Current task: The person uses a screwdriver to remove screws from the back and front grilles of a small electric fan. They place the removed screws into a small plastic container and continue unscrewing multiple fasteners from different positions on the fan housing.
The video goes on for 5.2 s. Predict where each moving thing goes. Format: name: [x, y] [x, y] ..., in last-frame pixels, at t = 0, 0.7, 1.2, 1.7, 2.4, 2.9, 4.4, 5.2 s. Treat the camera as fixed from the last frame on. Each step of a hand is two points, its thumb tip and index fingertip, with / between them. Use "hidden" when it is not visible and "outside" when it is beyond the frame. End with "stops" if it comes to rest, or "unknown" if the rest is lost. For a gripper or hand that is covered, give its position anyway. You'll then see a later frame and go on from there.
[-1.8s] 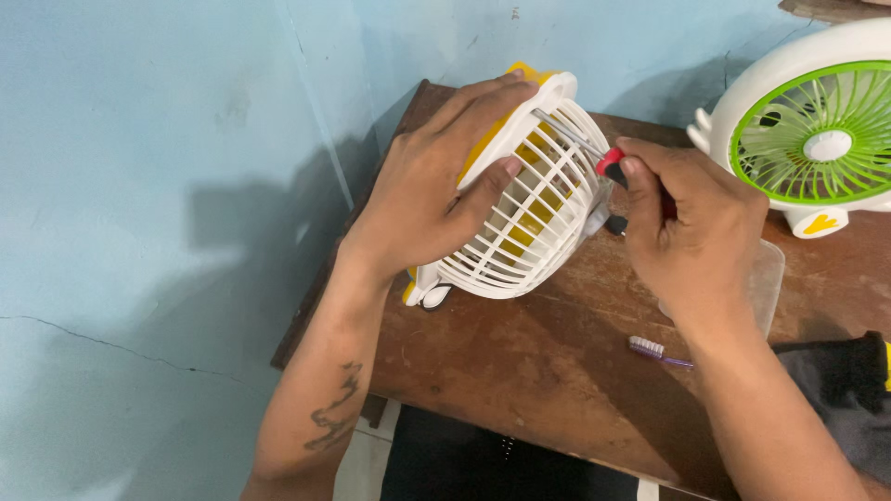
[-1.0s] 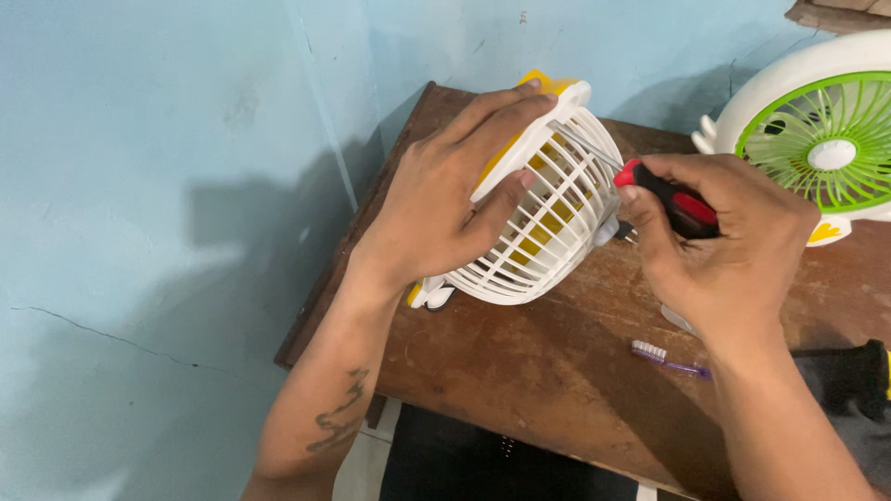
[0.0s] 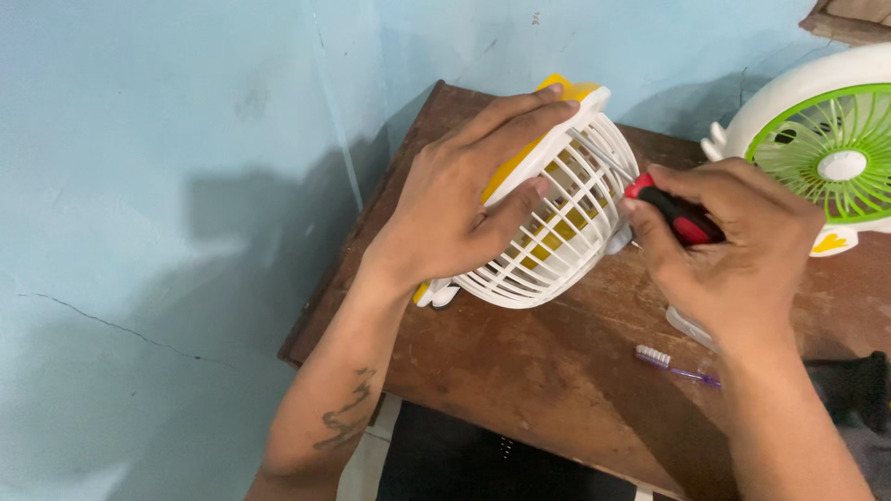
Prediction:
yellow and white electric fan: [536, 203] [527, 195] [514, 191] [536, 194] [629, 173] [637, 171] stops
red and black screwdriver: [642, 188] [720, 195] [604, 219] [685, 212] [686, 294] [738, 276] [632, 289] [633, 287]
left hand: [536, 185]/[565, 112] [505, 140]/[536, 110] [488, 104]/[519, 94] [484, 155]/[470, 113] [550, 195]/[543, 143] [563, 268]/[564, 256] [549, 241]/[542, 209] [553, 245]/[542, 216]
right hand: [637, 203]/[660, 174] [665, 223]/[700, 201] [583, 224]/[580, 153] [643, 213]/[641, 167] [682, 309]/[678, 294] [715, 281]/[723, 273] [635, 306]/[635, 283] [635, 303]/[636, 281]

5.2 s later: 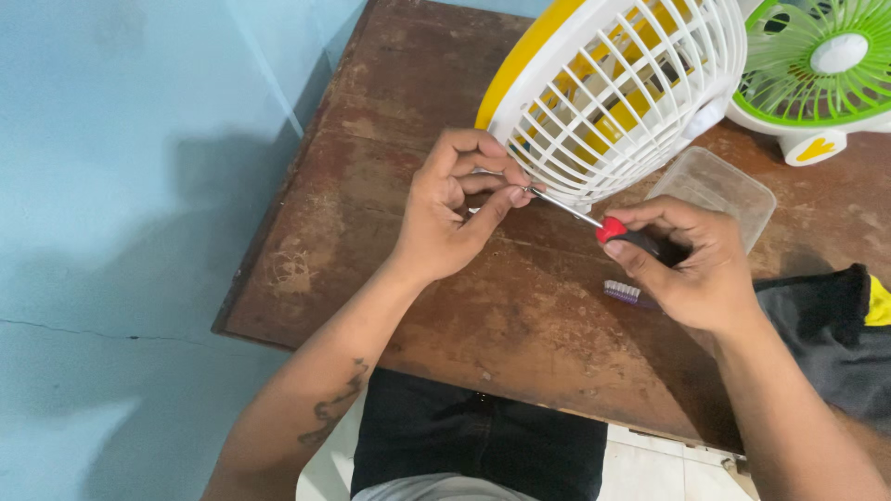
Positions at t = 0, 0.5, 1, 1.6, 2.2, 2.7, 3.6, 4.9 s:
red and black screwdriver: [610, 231] [605, 230] [611, 226] [671, 217] [641, 215] [644, 231] [616, 235] [616, 243]
small metal screw: [526, 189] [520, 187] [546, 237] [578, 299] hidden hidden [530, 197] [529, 202]
left hand: [516, 188]/[500, 152] [513, 188]/[502, 147] [498, 185]/[484, 132] [516, 174]/[507, 145] [564, 310]/[575, 296] [543, 254]/[550, 249] [517, 203]/[528, 187] [521, 217]/[525, 177]
right hand: [613, 248]/[613, 223] [604, 244]/[617, 216] [611, 240]/[626, 212] [673, 231]/[680, 210] [648, 234]/[646, 202] [660, 253]/[654, 217] [621, 249]/[622, 221] [621, 256]/[624, 225]

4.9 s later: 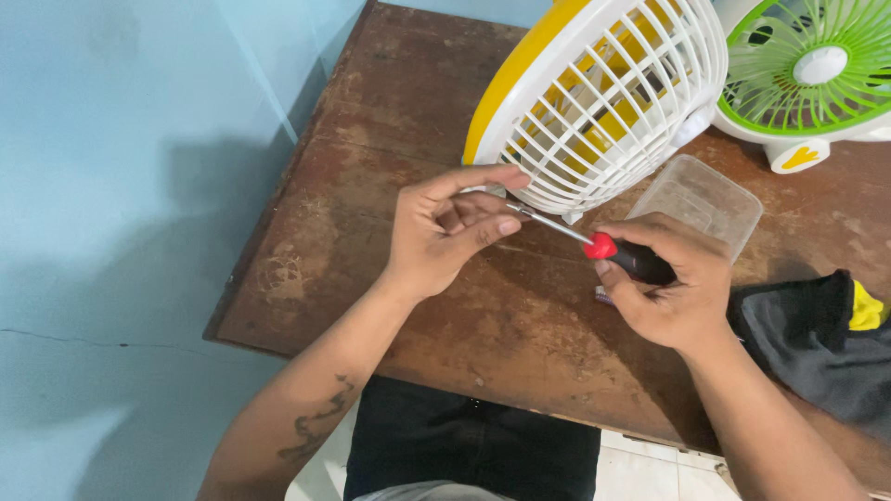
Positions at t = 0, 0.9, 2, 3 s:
red and black screwdriver: [600, 246] [651, 219] [646, 214] [661, 225]
small metal screw: [514, 206] [557, 156] [559, 164] hidden
left hand: [506, 221]/[511, 181] [541, 189]/[516, 101] [551, 202]/[520, 119] [558, 228]/[537, 208]
right hand: [605, 259]/[608, 228] [658, 239]/[675, 207] [657, 226]/[669, 203] [673, 238]/[690, 210]

